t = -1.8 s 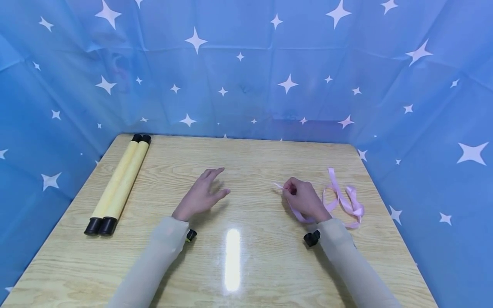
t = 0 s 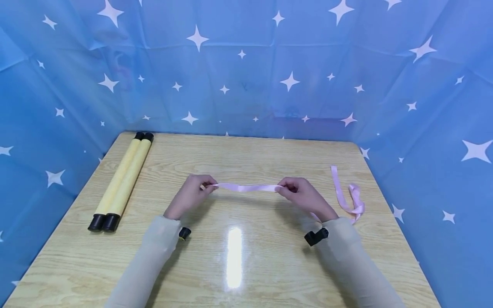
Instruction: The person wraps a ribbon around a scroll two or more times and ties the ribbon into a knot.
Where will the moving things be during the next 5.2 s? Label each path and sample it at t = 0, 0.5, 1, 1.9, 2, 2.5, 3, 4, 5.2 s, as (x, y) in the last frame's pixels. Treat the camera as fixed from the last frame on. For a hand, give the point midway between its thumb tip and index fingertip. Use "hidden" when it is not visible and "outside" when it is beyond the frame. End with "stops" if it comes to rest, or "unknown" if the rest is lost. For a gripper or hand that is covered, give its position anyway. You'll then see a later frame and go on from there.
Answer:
left hand: (223, 188) (261, 191) (243, 190) (181, 184) (179, 185) (169, 187) (168, 185) (134, 180) (136, 177)
right hand: (282, 191) (265, 195) (278, 195) (315, 196) (317, 195) (325, 195) (327, 193) (317, 190) (318, 194)

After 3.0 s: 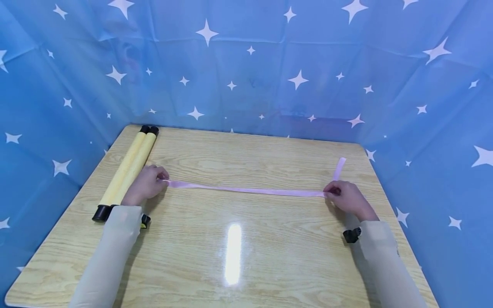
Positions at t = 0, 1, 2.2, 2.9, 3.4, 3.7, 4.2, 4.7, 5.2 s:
pink satin ribbon: (262, 192) (262, 192) (261, 191) (262, 191) (261, 191) (262, 191) (267, 192) (276, 192) (277, 192)
yellow scroll with black end caps: (130, 169) (131, 169) (134, 169) (172, 171) (204, 176) (225, 181) (249, 188) (260, 190) (262, 193)
left hand: (173, 180) (139, 174) (142, 171) (179, 172) (212, 176) (232, 180) (259, 188) (271, 193) (272, 194)
right hand: (331, 194) (321, 190) stops

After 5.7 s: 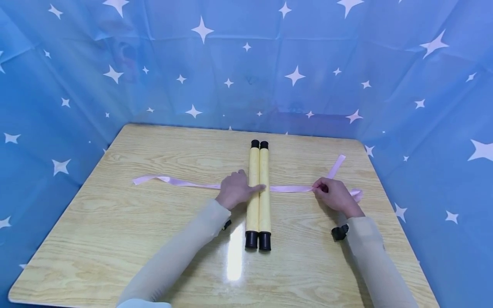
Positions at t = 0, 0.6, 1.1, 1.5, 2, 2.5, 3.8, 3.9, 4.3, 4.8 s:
left hand: (260, 185) (221, 182) (208, 185) (198, 180) (173, 176) (159, 184) (178, 184) (183, 186) (193, 185) (195, 182)
right hand: (320, 190) (320, 190) (321, 190) (326, 192) (329, 194) (343, 191) (352, 183) (346, 190) (338, 195) (333, 187)

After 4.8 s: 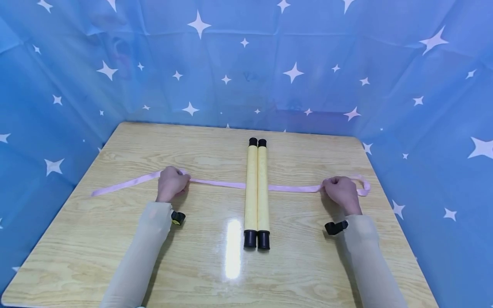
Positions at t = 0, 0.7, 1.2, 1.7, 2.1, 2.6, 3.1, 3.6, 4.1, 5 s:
pink satin ribbon: (273, 188) (273, 187) (274, 186) (275, 177) (264, 161) (261, 165) (258, 166) (258, 166) (258, 166) (259, 160)
left hand: (192, 181) (212, 152) (240, 143) (267, 141) (271, 143) (270, 146) (269, 149) (264, 150) (264, 152) (239, 160)
right hand: (331, 185) (318, 160) (294, 149) (276, 145) (267, 149) (269, 153) (272, 146) (268, 161) (267, 155) (307, 145)

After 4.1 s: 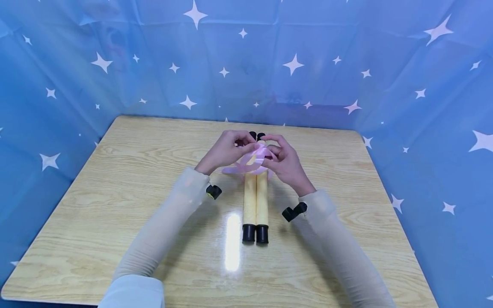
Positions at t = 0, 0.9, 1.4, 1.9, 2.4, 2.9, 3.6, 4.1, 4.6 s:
pink satin ribbon: (257, 161) (258, 154) (257, 161) (255, 173) stops
left hand: (263, 147) (238, 155) (218, 157) (198, 162) (192, 166) (191, 169) (178, 169) (152, 167) (158, 170)
right hand: (266, 150) (307, 140) (332, 149) (345, 164) (347, 176) (350, 177) (363, 174) (380, 182) (380, 186)

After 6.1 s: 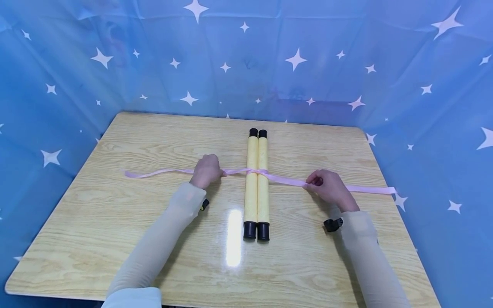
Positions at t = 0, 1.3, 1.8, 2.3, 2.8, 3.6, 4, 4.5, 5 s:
left hand: (228, 175) (256, 158) (265, 156) (268, 157) (269, 157) (271, 155) (269, 154) (266, 153) (255, 148)
right hand: (312, 185) (373, 186) (377, 187) (354, 167) (313, 155) (277, 146) (273, 150) (266, 154) (266, 154)

